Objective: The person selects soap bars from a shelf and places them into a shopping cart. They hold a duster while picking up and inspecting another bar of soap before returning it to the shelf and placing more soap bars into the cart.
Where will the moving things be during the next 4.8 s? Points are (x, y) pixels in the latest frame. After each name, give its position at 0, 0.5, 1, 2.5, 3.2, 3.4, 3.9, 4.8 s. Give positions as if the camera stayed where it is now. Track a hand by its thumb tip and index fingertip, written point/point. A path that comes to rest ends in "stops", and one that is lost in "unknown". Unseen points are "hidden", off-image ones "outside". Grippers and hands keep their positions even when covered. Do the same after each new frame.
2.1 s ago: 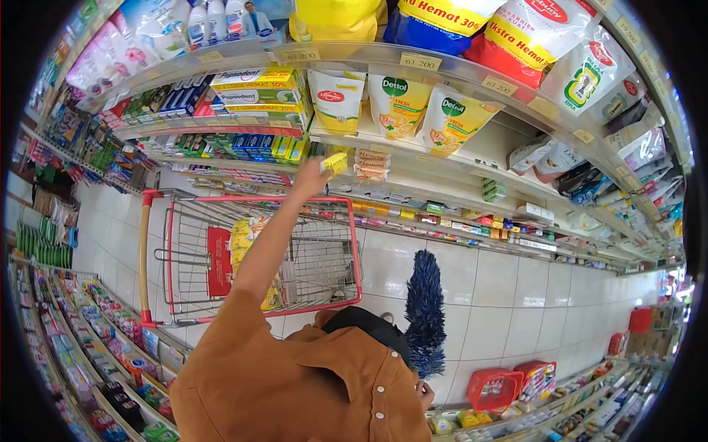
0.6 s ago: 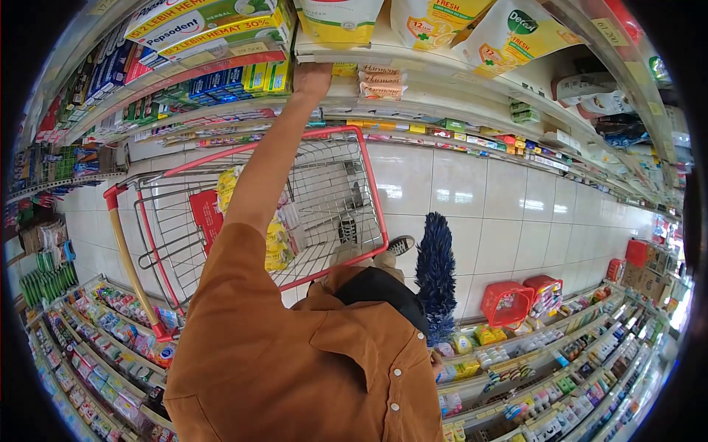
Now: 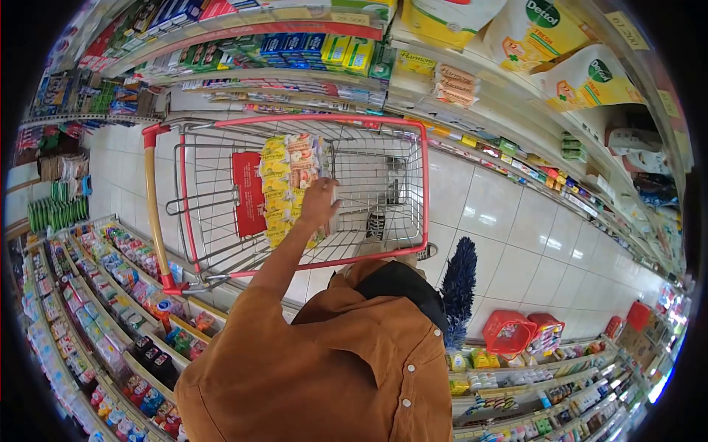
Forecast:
blue fluffy duster: (458, 294) (456, 283) (464, 275) (523, 270) (534, 288) (541, 287) (537, 287) (526, 295)
yellow Harmony soap bar: hidden hidden hidden (492, 237) (508, 276) (511, 286) (520, 311) hidden
left hand: (339, 201)/(337, 184) (310, 208)/(305, 183) (306, 209)/(309, 187) (481, 216)/(513, 205) (511, 288)/(555, 248) (507, 285)/(554, 251) (502, 314)/(542, 258) (473, 307)/(525, 270)
right hand: (440, 348)/(435, 355) (442, 343)/(439, 349) (448, 335)/(444, 342) (529, 351)/(535, 343) (543, 361)/(549, 355) stops

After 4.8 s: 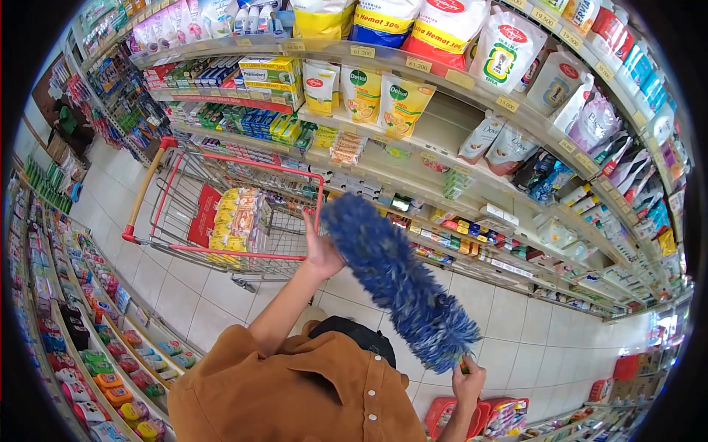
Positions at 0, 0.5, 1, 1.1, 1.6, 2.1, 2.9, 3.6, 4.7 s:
blue fluffy duster: (403, 285) (397, 290) (427, 276) (430, 275) (390, 292) (394, 287) (399, 282) (393, 282) (383, 300)
yellow Harmony soap bar: hidden hidden (352, 239) (352, 237) hidden hidden (329, 245) (325, 247) (305, 165)
left hand: (300, 210)/(354, 210) (294, 212)/(350, 211) (337, 226)/(356, 225) (349, 235)/(354, 224) (322, 216)/(351, 211) (328, 225)/(351, 218) (324, 220)/(348, 217) (322, 225)/(341, 223) (310, 160)/(309, 164)
right hand: (456, 363)/(463, 357) (456, 364)/(463, 358) (456, 356)/(462, 352) (457, 357)/(462, 354) (443, 370)/(449, 363) (448, 363)/(456, 356) (453, 358)/(462, 350) (451, 358)/(458, 353) (370, 361)/(363, 368)

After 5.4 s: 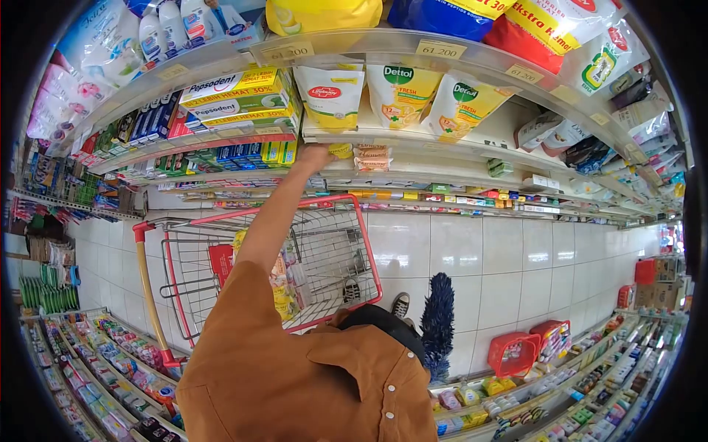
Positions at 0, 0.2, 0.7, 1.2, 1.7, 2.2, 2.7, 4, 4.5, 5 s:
blue fluffy duster: (438, 326) (434, 329) (434, 326) (438, 317) (380, 239) (376, 207) (367, 206) (453, 318) (434, 337) (437, 340)
left hand: (337, 160)/(328, 141) (341, 159)/(332, 142) (342, 158)/(331, 142) (336, 157)/(325, 146) (320, 142)/(322, 139) (290, 241)/(290, 227) (273, 273)/(269, 265) (280, 281)/(271, 268) (282, 281)/(270, 271) (282, 301)/(279, 285)
right hand: (426, 384)/(420, 389) (423, 387)/(417, 391) (426, 385)/(421, 391) (433, 378)/(430, 383) (434, 335)/(440, 323) (435, 275)/(443, 256) (431, 261)/(436, 243) (464, 370)/(466, 374) (443, 382)/(444, 390) (445, 383)/(445, 391)

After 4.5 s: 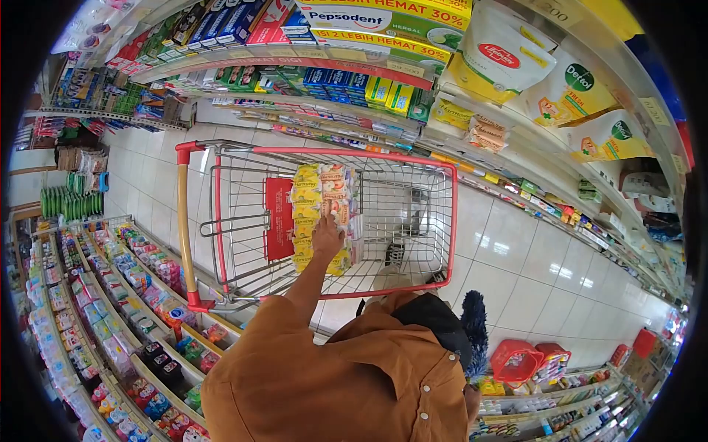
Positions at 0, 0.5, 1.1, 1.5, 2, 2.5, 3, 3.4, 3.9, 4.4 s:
blue fluffy duster: (475, 334) (474, 335) (492, 304) (522, 278) (561, 292) (626, 340) (624, 355) (620, 377) (620, 391) (620, 404)
yellow Harmony soap bar: hidden hidden (356, 242) (460, 278) (504, 327) (533, 369) (530, 369) (542, 373) (567, 372) (589, 371)
left hand: (342, 234)/(332, 219) (338, 256)/(338, 238) (362, 230)/(359, 224) (466, 261)/(467, 257) (514, 317)/(510, 310) (545, 360)/(541, 358) (549, 365)/(545, 361) (556, 367)/(553, 360) (566, 367)/(571, 359) (566, 374)/(571, 362)
right hand: (466, 380)/(465, 388) (465, 380)/(462, 388) (483, 360)/(478, 367) (511, 361)/(511, 365) (515, 367)/(528, 356) (543, 361)/(542, 365) (547, 361)/(538, 373) (557, 368)/(558, 357) (583, 371)/(576, 377) (600, 384)/(591, 394)

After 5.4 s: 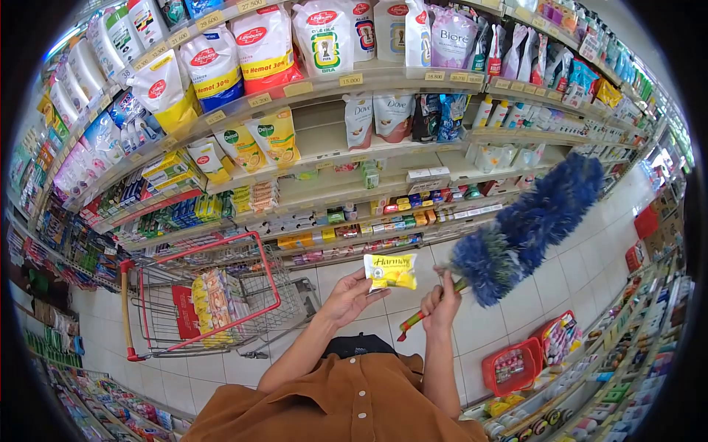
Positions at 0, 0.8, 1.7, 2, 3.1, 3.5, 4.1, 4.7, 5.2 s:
blue fluffy duster: (525, 232) (523, 232) (462, 184) (407, 220) (367, 258) (371, 258) (379, 260) (380, 256) (378, 269)
yellow Harmony soap bar: (391, 271) (391, 266) (381, 268) (336, 245) hidden hidden (282, 248) (284, 247) (296, 242)
left hand: (371, 282)/(382, 268) (365, 258)/(367, 261) (357, 250)/(390, 251) (289, 237)/(339, 225) (237, 226)/(290, 199) (233, 231)/(288, 204) (235, 239)/(284, 215) (255, 237)/(287, 228) (280, 242)/(284, 235)
right hand: (446, 273)/(438, 278) (414, 280)/(411, 297) (424, 280)/(424, 293) (443, 329)/(445, 333) (450, 329)/(459, 337) (453, 325)/(458, 331) (452, 331)/(454, 334) (445, 325)/(448, 328) (440, 333)/(441, 344)

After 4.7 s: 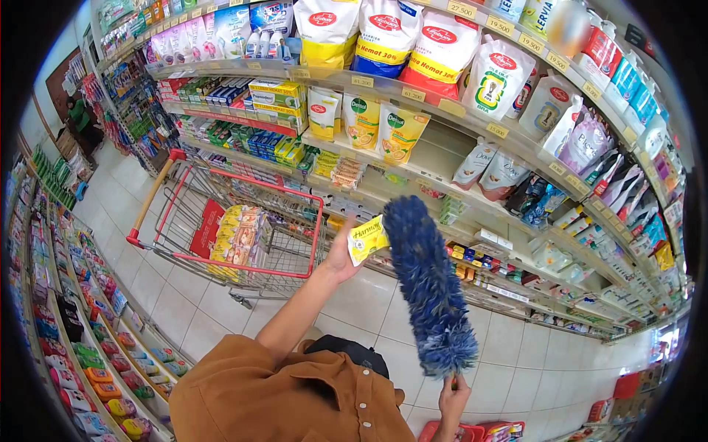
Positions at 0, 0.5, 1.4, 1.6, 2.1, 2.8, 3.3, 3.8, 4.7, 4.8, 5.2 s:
blue fluffy duster: (430, 290) (420, 300) (409, 304) (417, 298) (413, 295) (381, 288) (394, 269) (376, 321) (346, 341) (345, 341) (340, 333)
yellow Harmony soap bar: (368, 239) (376, 239) (348, 251) (350, 244) (346, 242) (318, 229) (311, 216) (311, 206) (324, 165) stops
left hand: (350, 214)/(379, 222) (364, 230)/(367, 225) (347, 228)/(371, 230) (345, 223)/(368, 224) (329, 217)/(363, 213) (315, 207)/(344, 207) (290, 199)/(319, 200) (311, 197)/(318, 210) (320, 170)/(323, 160) (321, 170)/(324, 160) (320, 173)/(326, 165)
right hand: (448, 378)/(447, 381) (438, 381)/(432, 391) (444, 386)/(440, 394) (451, 384)/(448, 392) (449, 384)/(450, 385) (426, 377)/(426, 381) (407, 355)/(408, 357) (354, 377)/(348, 383) (322, 393)/(316, 400) (323, 392)/(317, 399) (320, 381)/(316, 390)

